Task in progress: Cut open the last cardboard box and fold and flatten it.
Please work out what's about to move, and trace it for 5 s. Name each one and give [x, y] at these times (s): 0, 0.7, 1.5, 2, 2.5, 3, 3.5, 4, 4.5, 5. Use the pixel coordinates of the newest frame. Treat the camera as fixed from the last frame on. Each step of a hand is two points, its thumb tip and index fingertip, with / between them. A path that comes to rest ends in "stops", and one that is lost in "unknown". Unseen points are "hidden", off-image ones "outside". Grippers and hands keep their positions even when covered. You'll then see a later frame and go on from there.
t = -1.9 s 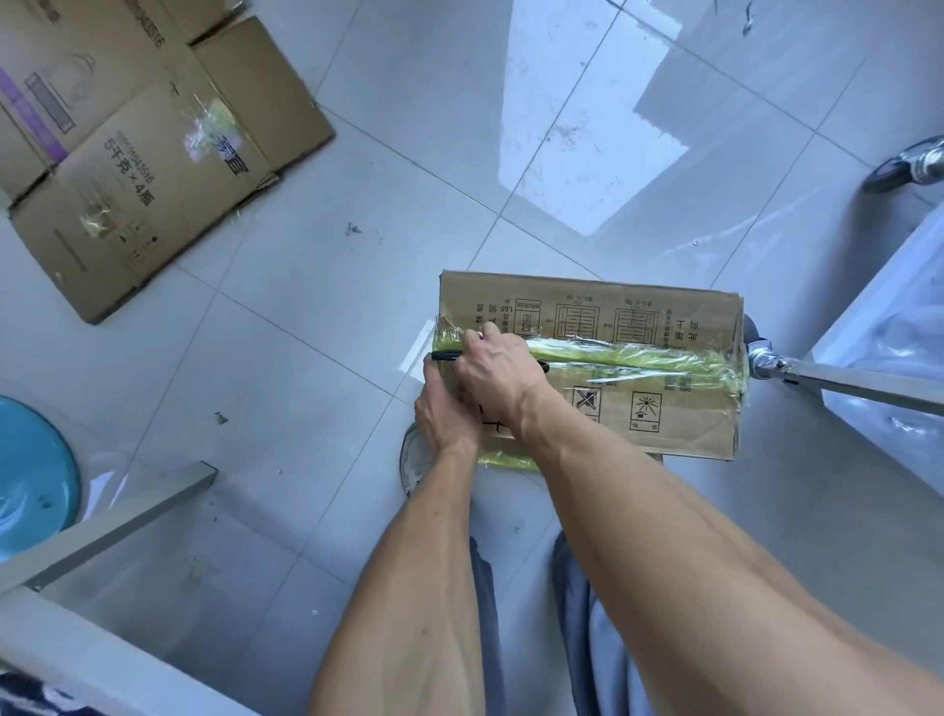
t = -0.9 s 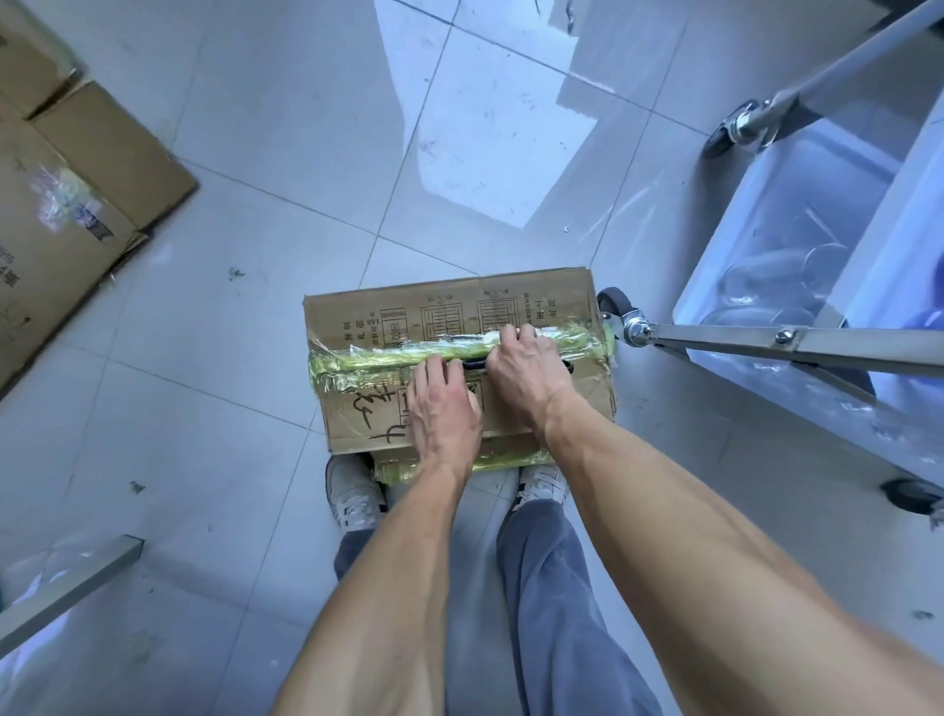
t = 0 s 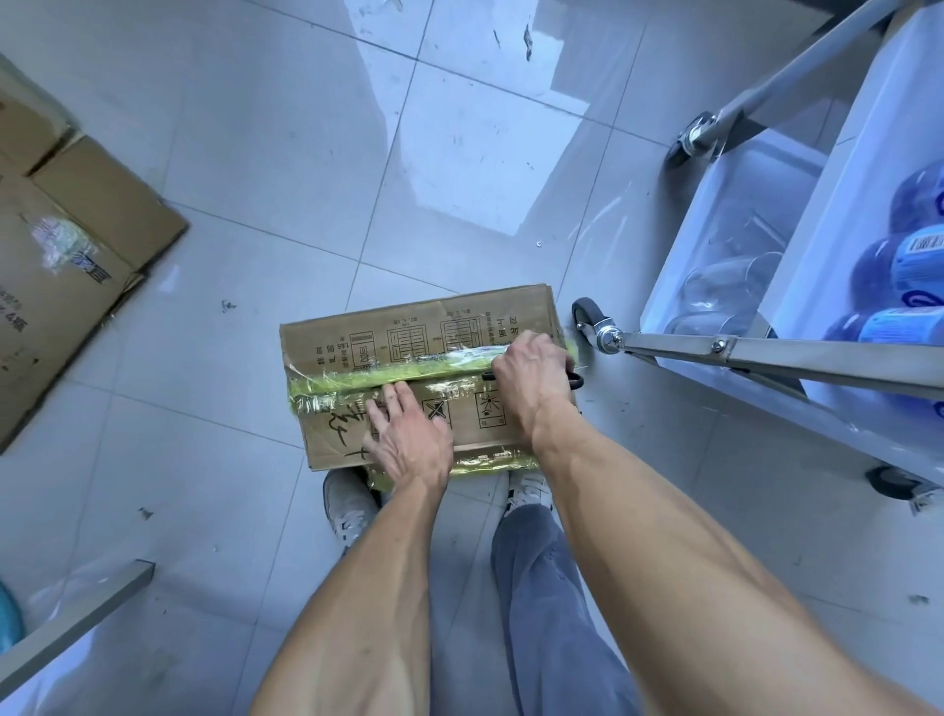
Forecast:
small cardboard box with yellow tape: [428, 381] [405, 393] [414, 372] [428, 362] [434, 355] [437, 357] [430, 353] [427, 352] [432, 357] [437, 360]
black-handled scissors: [528, 378] [485, 376] [501, 375] [515, 372] [540, 372] [532, 368] [540, 367] [525, 363] [533, 341] [525, 337]
left hand: [429, 420]/[393, 382] [349, 401]/[360, 409] [478, 368]/[481, 358] [464, 383]/[475, 368] [446, 351]/[471, 278] [449, 358]/[482, 294] [459, 352]/[470, 289] [456, 339]/[458, 287] [464, 349]/[453, 288] [461, 346]/[452, 289]
right hand: [527, 359]/[530, 361] [509, 379]/[499, 377] [525, 368]/[513, 376] [510, 392]/[524, 381] [539, 392]/[543, 384] [520, 385]/[540, 372] [541, 393]/[548, 375] [518, 380]/[540, 366] [532, 353]/[534, 355] [534, 355]/[531, 360]

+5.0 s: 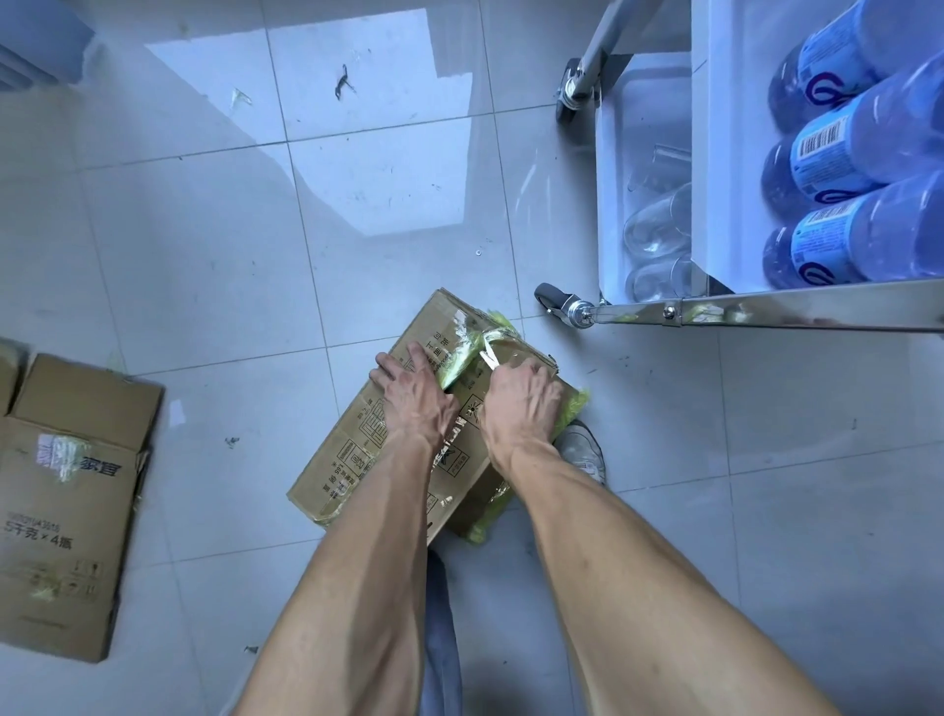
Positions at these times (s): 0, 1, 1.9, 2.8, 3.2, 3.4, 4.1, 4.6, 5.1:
small cardboard box with yellow tape: [431, 419] [422, 426] [317, 385] [287, 403] [291, 399] [296, 398] [293, 397] [280, 394] [294, 389]
black-handled scissors: [497, 368] [502, 369] [426, 385] [381, 397] [419, 366] [431, 371] [429, 389] [449, 384] [461, 359]
left hand: [445, 397]/[414, 349] [399, 404]/[394, 372] [304, 403]/[238, 464] [304, 409]/[334, 373] [298, 398]/[321, 331] [325, 385]/[314, 320] [353, 390]/[332, 326] [296, 372]/[298, 380] [346, 367]/[340, 379]
right hand: [512, 382]/[513, 385] [512, 384]/[530, 356] [432, 408]/[442, 386] [380, 416]/[398, 410] [421, 386]/[443, 363] [427, 394]/[450, 375] [437, 406]/[444, 386] [467, 402]/[464, 391] [483, 382]/[478, 351]

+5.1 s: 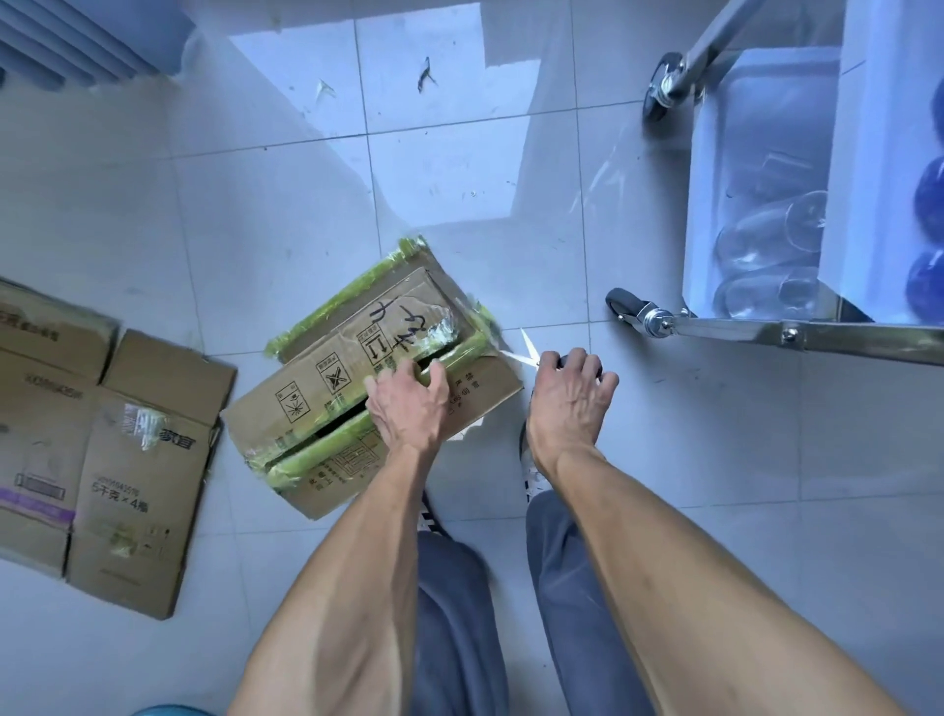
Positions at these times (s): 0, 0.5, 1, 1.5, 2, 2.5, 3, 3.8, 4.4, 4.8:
small cardboard box with yellow tape: [375, 384] [365, 393] [368, 393] [352, 393] [348, 399] [354, 416] [372, 414] [399, 400] [426, 383] [432, 391]
black-handled scissors: [543, 365] [525, 368] [530, 374] [499, 382] [485, 398] [482, 424] [501, 366] [441, 429] [292, 451] [314, 394]
left hand: [426, 365]/[417, 376] [400, 389]/[400, 397] [414, 390]/[411, 423] [400, 389]/[403, 410] [402, 410]/[394, 420] [414, 437]/[388, 440] [425, 474]/[424, 465] [330, 460]/[332, 448] [239, 460]/[249, 433] [253, 458]/[260, 464]
right hand: [565, 390]/[559, 358] [569, 401]/[536, 365] [562, 417]/[533, 379] [538, 416]/[505, 392] [536, 417]/[497, 403] [502, 409]/[494, 420] [519, 384]/[511, 361] [447, 441]/[452, 433] [300, 456]/[305, 450] [313, 406]/[324, 400]

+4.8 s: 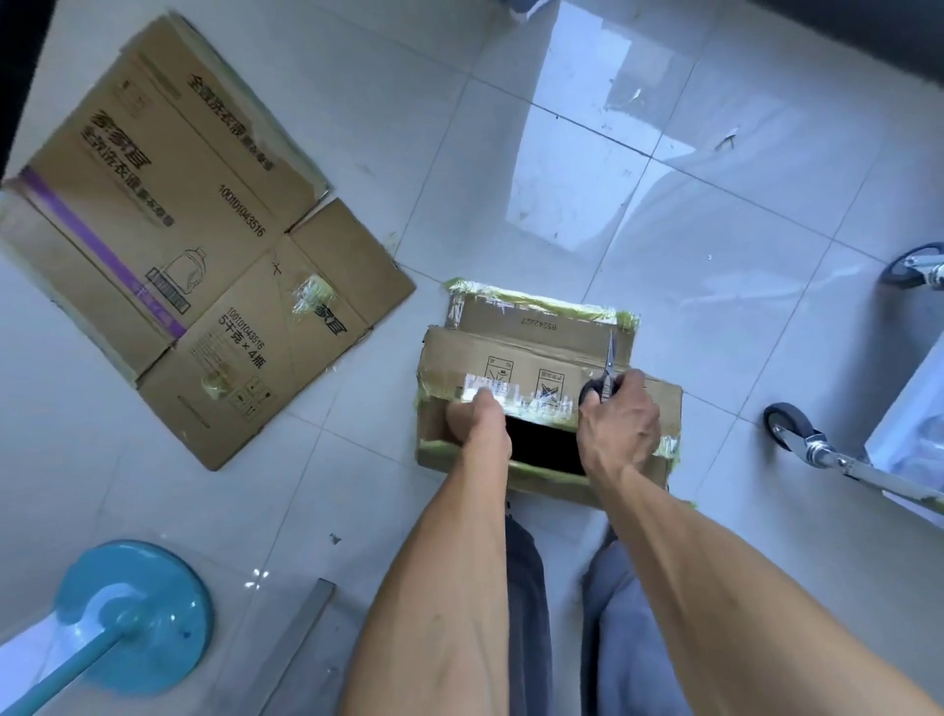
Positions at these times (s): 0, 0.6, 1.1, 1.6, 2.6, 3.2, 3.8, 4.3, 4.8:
small cardboard box with yellow tape: [546, 396] [493, 303] [522, 319] [521, 316] [567, 295] stops
black-handled scissors: [606, 378] [722, 375] [731, 469] [742, 433] [572, 547] outside outside outside hidden
left hand: [486, 395]/[472, 400] [580, 336]/[593, 332] [643, 369]/[633, 349] [645, 377]/[647, 366] [544, 515]/[554, 529] outside outside outside [477, 416]/[457, 398]
right hand: [599, 388]/[616, 389] [726, 389]/[740, 387] [745, 503]/[756, 486] [783, 469]/[764, 429] [611, 572]/[603, 587] outside outside outside/[453, 698] [580, 387]/[583, 359]

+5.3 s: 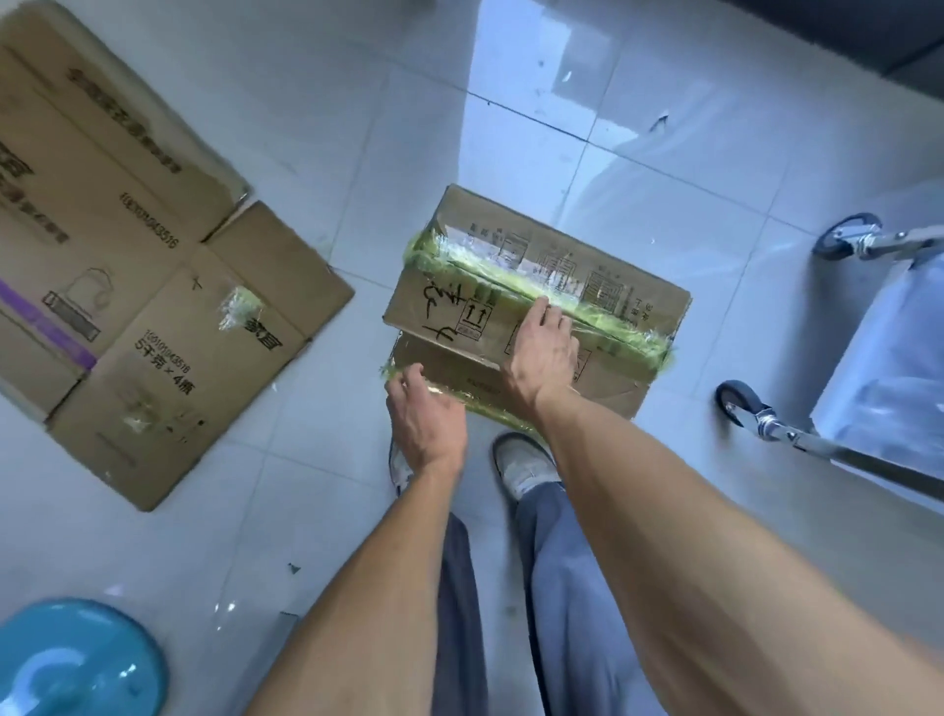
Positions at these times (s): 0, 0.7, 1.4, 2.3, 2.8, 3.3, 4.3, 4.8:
small cardboard box with yellow tape: [534, 313] [510, 362] [512, 303] [506, 303] [510, 257] [379, 287] [497, 352] [487, 347]
left hand: [435, 398]/[418, 367] [448, 349]/[462, 350] [499, 300]/[482, 224] [436, 302]/[428, 257] [355, 164]/[291, 134] [374, 296]/[357, 251] [410, 380]/[411, 333] [419, 429]/[416, 382]
right hand: [533, 356]/[550, 296] [491, 386]/[503, 401] [614, 358]/[644, 296] [472, 458]/[477, 363] [513, 325]/[504, 298] [494, 297]/[517, 275] [487, 445]/[492, 426] [464, 452]/[470, 413]

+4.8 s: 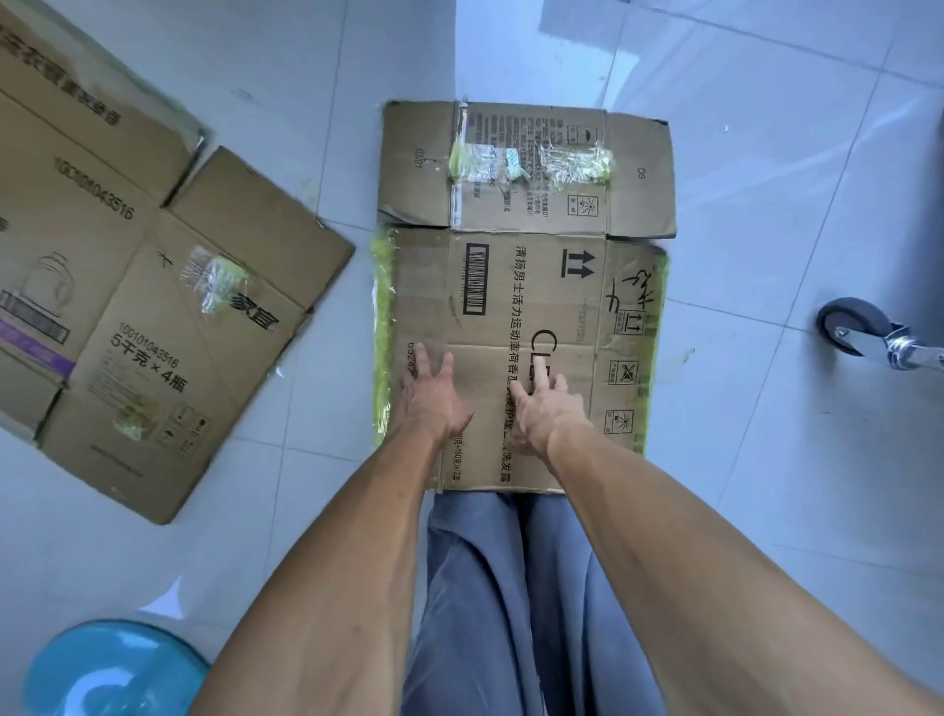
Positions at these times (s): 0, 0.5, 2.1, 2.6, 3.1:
small cardboard box with yellow tape: [519, 298] [519, 302] [245, 215] outside outside
left hand: [456, 404]/[444, 347] [448, 403]/[441, 411] [187, 388]/[143, 382] [22, 442]/[8, 445] [87, 397]/[123, 405]
right hand: [515, 427]/[516, 376] [519, 419]/[525, 393] [409, 361]/[402, 311] [117, 322]/[95, 267] [34, 253]/[34, 219]

